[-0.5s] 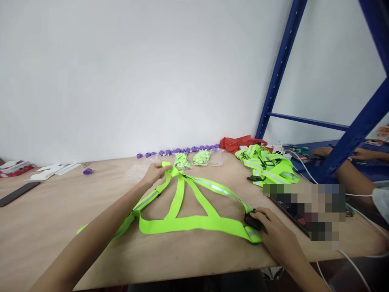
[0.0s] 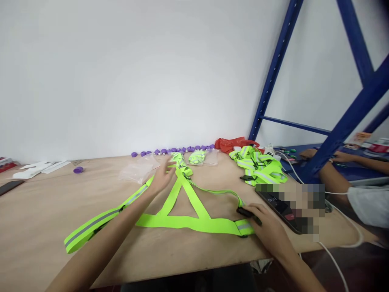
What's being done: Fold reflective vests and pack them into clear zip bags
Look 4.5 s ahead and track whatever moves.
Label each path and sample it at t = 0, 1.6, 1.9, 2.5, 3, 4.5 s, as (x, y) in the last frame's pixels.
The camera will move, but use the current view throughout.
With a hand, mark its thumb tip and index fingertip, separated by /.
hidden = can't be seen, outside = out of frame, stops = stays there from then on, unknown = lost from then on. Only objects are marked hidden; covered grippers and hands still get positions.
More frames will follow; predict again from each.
neon green reflective strap vest: (173, 199) (177, 201) (179, 203) (180, 200) hidden (185, 204)
left hand: (177, 170)/(178, 162) (204, 229)/(201, 220) (202, 232)/(202, 216) (203, 230)/(203, 218) (94, 227)/(91, 211) (110, 229)/(112, 235)
right hand: (251, 214)/(243, 207) (244, 228)/(240, 212) (244, 231)/(237, 215) (248, 225)/(242, 214) unknown

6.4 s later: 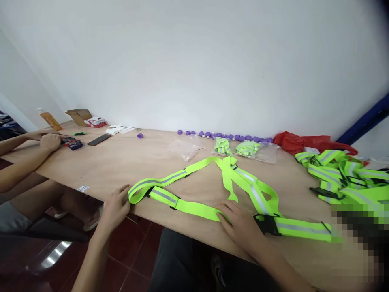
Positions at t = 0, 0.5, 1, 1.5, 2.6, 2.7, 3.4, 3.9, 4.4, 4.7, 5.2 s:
left hand: (131, 198)/(136, 189) (154, 189)/(151, 186) (144, 183)/(142, 182) unknown
right hand: (221, 212)/(215, 210) (168, 232)/(168, 208) (171, 238)/(168, 210) (174, 180)/(168, 172) (237, 202)/(238, 199) (260, 218)/(264, 212) (265, 230)/(266, 213) (260, 228)/(262, 212) (260, 226)/(261, 211) (258, 226)/(259, 211) (270, 235)/(271, 206)

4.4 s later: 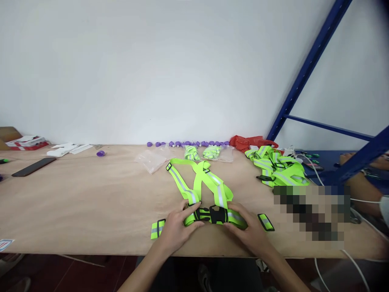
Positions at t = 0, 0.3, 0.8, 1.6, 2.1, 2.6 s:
neon green reflective strap vest: (204, 195) (204, 195) (204, 196) (207, 199) (209, 212) (211, 211)
left hand: (202, 222)/(201, 202) (204, 222)/(202, 202) (185, 229)/(187, 203) (166, 223)/(171, 206) (156, 251)/(164, 225) (219, 273)/(223, 240)
right hand: (225, 220)/(225, 206) (224, 220)/(224, 206) (234, 225)/(233, 199) (262, 214)/(254, 203) (271, 252)/(264, 238) (212, 174)/(216, 175)

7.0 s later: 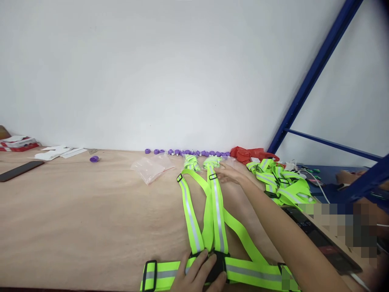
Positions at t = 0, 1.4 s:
neon green reflective strap vest: (211, 229) (204, 226)
left hand: (218, 282)/(225, 272) outside/(224, 269)

